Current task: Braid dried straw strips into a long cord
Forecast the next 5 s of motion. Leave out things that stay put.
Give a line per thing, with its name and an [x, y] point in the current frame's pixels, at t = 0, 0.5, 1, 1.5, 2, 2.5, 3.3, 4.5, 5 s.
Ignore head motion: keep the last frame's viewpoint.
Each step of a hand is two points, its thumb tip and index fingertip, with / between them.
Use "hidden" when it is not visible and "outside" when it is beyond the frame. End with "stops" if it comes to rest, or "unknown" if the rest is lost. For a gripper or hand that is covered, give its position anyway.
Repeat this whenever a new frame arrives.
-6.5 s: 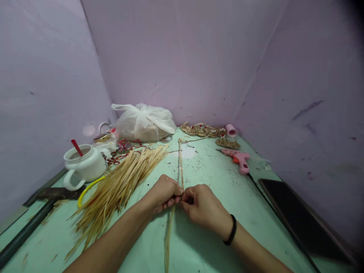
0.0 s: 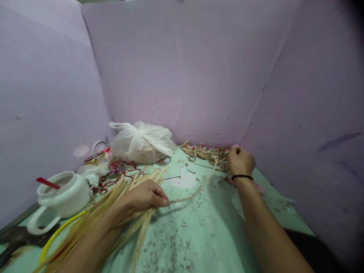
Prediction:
braided straw cord: [187, 199] [172, 170] [183, 173] [175, 170] [175, 168] [175, 168] [178, 170] [180, 161] [180, 163]
left hand: [169, 204]/[169, 206] [155, 168]/[154, 170] [179, 173]/[181, 177] [173, 168]/[174, 169] [172, 165]/[173, 167] [176, 167]/[175, 167] [176, 167]/[177, 170] [177, 159]/[177, 160] [177, 161]/[177, 163]
right hand: [230, 145]/[227, 149] [180, 173]/[181, 176] [179, 163]/[183, 169] [178, 169]/[180, 164] [176, 166]/[177, 167] [175, 165]/[176, 168] [178, 167]/[179, 164] [181, 159]/[179, 158] [182, 161]/[180, 161]

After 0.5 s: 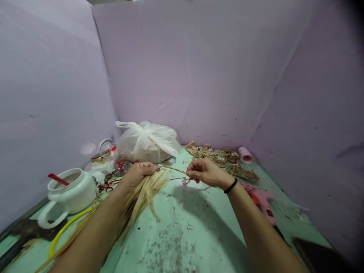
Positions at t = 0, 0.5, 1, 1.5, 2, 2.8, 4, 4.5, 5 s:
braided straw cord: [178, 171] [188, 174] [180, 171] [180, 169] [181, 169] [183, 170] [185, 162] stops
left hand: [161, 168]/[159, 170] [184, 174]/[186, 178] [178, 168]/[179, 170] [177, 166]/[178, 168] [181, 167]/[180, 168] [181, 168]/[182, 171] [182, 160]/[182, 161] stops
right hand: [185, 174]/[186, 177] [185, 164]/[188, 170] [183, 170]/[186, 165] [181, 166]/[182, 168] [181, 165]/[181, 168] [183, 168]/[184, 165] [186, 159]/[184, 158] stops

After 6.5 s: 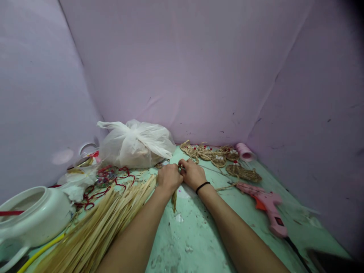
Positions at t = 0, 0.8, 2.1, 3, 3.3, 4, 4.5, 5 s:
left hand: [178, 172]/[176, 172] [177, 174]/[176, 175] [176, 176]/[177, 178] [180, 173]/[177, 175] [179, 176]/[178, 178] [181, 175]/[182, 178] [179, 177]/[180, 179] [181, 176]/[180, 180]
right hand: [184, 170]/[180, 166] [186, 174]/[185, 174] [187, 173]/[184, 172] [186, 168]/[183, 172] [190, 171]/[186, 175] [183, 176]/[185, 177] [184, 175]/[183, 176] [184, 183]/[184, 178]

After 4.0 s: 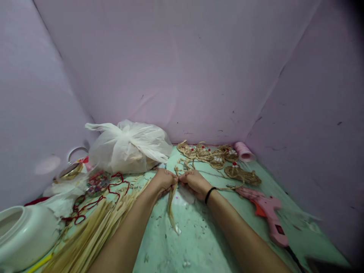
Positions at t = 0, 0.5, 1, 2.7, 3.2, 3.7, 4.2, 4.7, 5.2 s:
left hand: [178, 180]/[179, 183] [176, 182]/[177, 184] [178, 182]/[177, 186] [176, 184]/[176, 184] [173, 185]/[173, 187] [176, 178]/[177, 181] [179, 182]/[181, 185] [176, 185]/[176, 186] [176, 184]/[173, 182]
right hand: [180, 181]/[182, 184] [181, 181]/[180, 182] [182, 188]/[181, 184] unknown

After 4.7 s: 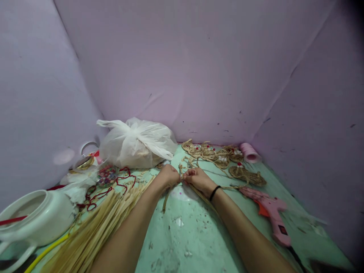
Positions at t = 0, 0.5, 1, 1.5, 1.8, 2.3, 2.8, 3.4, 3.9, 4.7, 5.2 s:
single dried straw strip: hidden hidden hidden hidden hidden hidden [148, 229] [148, 215] [165, 212] [163, 196] [168, 196]
left hand: [180, 181]/[180, 182] [180, 180]/[178, 178] [181, 179]/[177, 178] [176, 180]/[176, 183] [152, 197]/[156, 196] unknown

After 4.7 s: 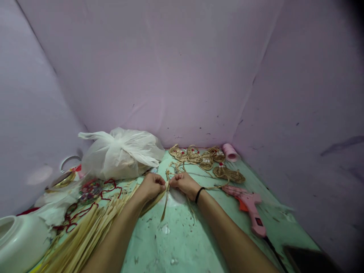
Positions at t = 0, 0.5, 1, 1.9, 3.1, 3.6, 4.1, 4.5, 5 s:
single dried straw strip: [150, 206] [155, 205] [155, 206] [154, 215] [156, 214] [174, 218] [187, 216] [188, 216] [190, 214]

